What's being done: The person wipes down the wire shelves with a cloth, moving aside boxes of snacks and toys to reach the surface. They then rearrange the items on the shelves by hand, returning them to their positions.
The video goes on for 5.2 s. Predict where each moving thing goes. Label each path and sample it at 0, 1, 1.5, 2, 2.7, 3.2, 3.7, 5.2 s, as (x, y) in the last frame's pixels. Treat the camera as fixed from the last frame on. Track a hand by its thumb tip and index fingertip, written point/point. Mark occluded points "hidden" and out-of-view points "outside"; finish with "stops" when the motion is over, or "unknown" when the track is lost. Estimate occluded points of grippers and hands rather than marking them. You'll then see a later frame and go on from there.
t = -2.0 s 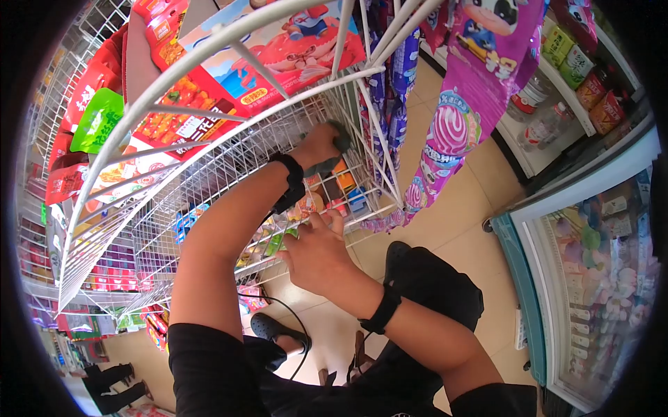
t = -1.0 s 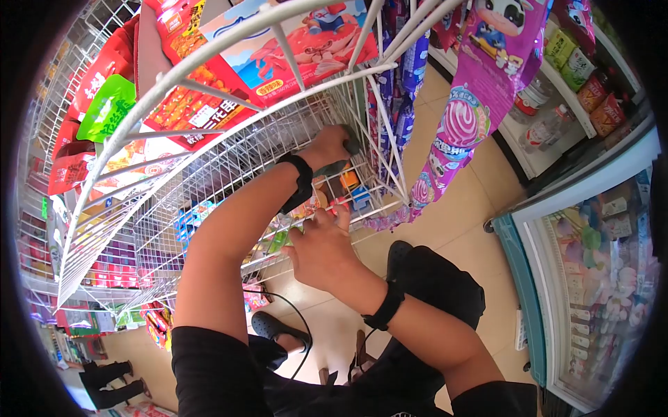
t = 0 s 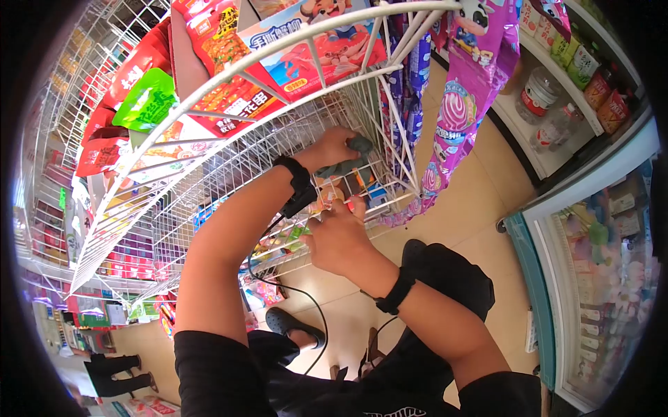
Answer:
dark gray-green cleaning cloth: (355, 152) (363, 168) (366, 168) (364, 166) (361, 160) (346, 139) (345, 141) (359, 136)
left hand: (361, 153)/(355, 145) (363, 187)/(347, 177) (362, 186)/(357, 175) (360, 177)/(354, 169) (355, 171)/(351, 160) (339, 127)/(341, 125) (348, 134)/(345, 126) (355, 156)/(367, 142)

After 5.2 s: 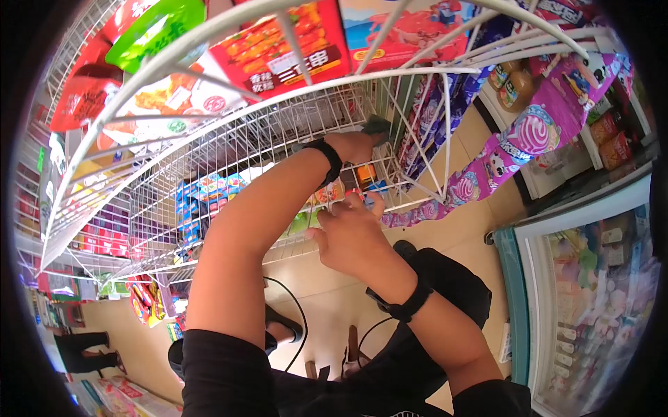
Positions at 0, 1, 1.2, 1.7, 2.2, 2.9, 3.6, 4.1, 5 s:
dark gray-green cleaning cloth: (374, 128) (369, 127) (372, 134) (372, 135) (357, 149) (377, 154) (379, 154) (380, 157) (373, 129)
left hand: (368, 148)/(380, 136) (367, 151)/(385, 130) (365, 162)/(383, 141) (372, 158)/(385, 136) (371, 177)/(392, 159) (354, 168)/(381, 154) (363, 176)/(381, 158) (386, 176)/(405, 162) (370, 127)/(365, 119)

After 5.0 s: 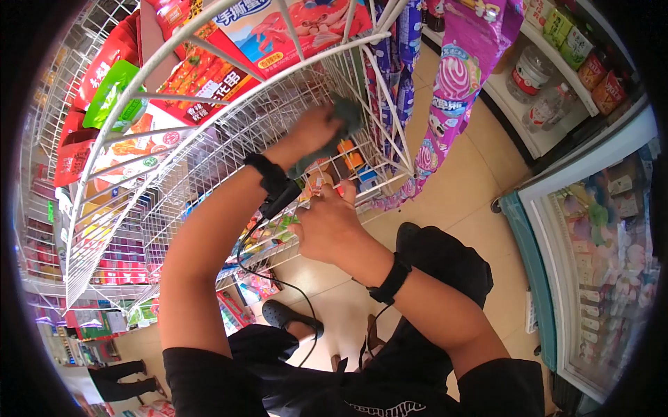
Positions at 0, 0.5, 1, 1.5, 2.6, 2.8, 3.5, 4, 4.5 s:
dark gray-green cleaning cloth: (342, 120) (360, 136) (334, 123) (360, 135) (358, 136) (359, 140) (365, 149) (356, 139) (369, 151)
left hand: (337, 118)/(333, 112) (348, 157)/(355, 150) (337, 119)/(331, 116) (351, 160)/(355, 152) (340, 154)/(344, 148) (341, 159)/(348, 154) (342, 162)/(360, 154) (335, 154)/(348, 149) (349, 156)/(359, 157)

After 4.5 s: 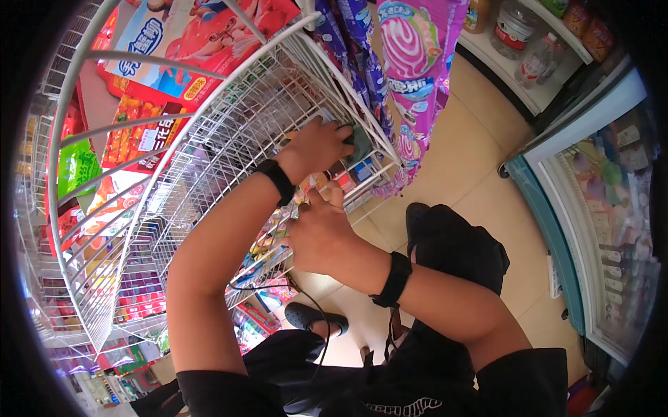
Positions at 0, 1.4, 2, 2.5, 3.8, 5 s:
dark gray-green cleaning cloth: (354, 142) (316, 107) (254, 128) (300, 99) (314, 114) (290, 101)
left hand: (334, 151)/(345, 150) (327, 113)/(323, 110) (242, 87)/(246, 88) (322, 110)/(317, 110) (331, 143)/(324, 140) (324, 102)/(319, 103)

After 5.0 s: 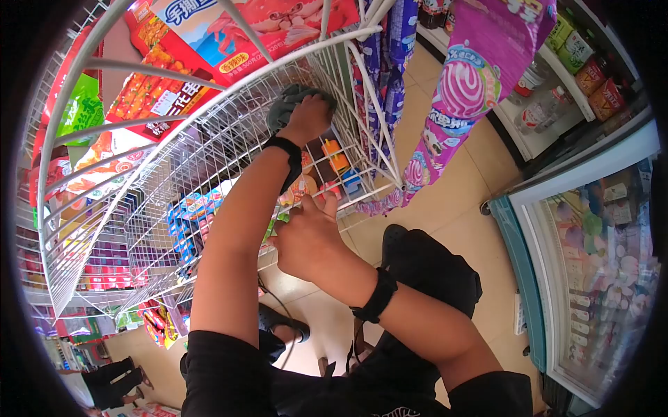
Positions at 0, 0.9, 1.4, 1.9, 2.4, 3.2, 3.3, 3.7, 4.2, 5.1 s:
dark gray-green cleaning cloth: (299, 100) (311, 114) (311, 114) (312, 113) (310, 112) (285, 85) (301, 103) (299, 104) (254, 113) (289, 114)
left hand: (332, 109)/(326, 109) (338, 126)/(328, 134) (344, 137)/(340, 130) (339, 137)/(337, 128) (339, 129)/(330, 120) (299, 90)/(293, 84) (327, 112)/(327, 106) (331, 120)/(332, 113) (225, 94)/(223, 89) (330, 110)/(334, 105)

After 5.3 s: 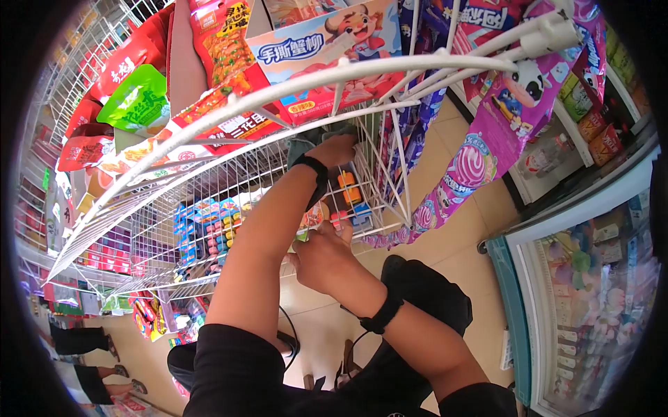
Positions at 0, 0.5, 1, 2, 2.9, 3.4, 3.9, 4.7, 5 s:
dark gray-green cleaning cloth: (313, 141) (300, 139) hidden hidden hidden (273, 140) hidden hidden hidden
left hand: (349, 147)/(354, 142) (285, 105)/(288, 107) (347, 126)/(352, 120) (321, 117)/(324, 106) (335, 134)/(343, 127) (262, 89)/(258, 82) (342, 127)/(337, 120) (340, 134)/(334, 122) (347, 134)/(342, 125)

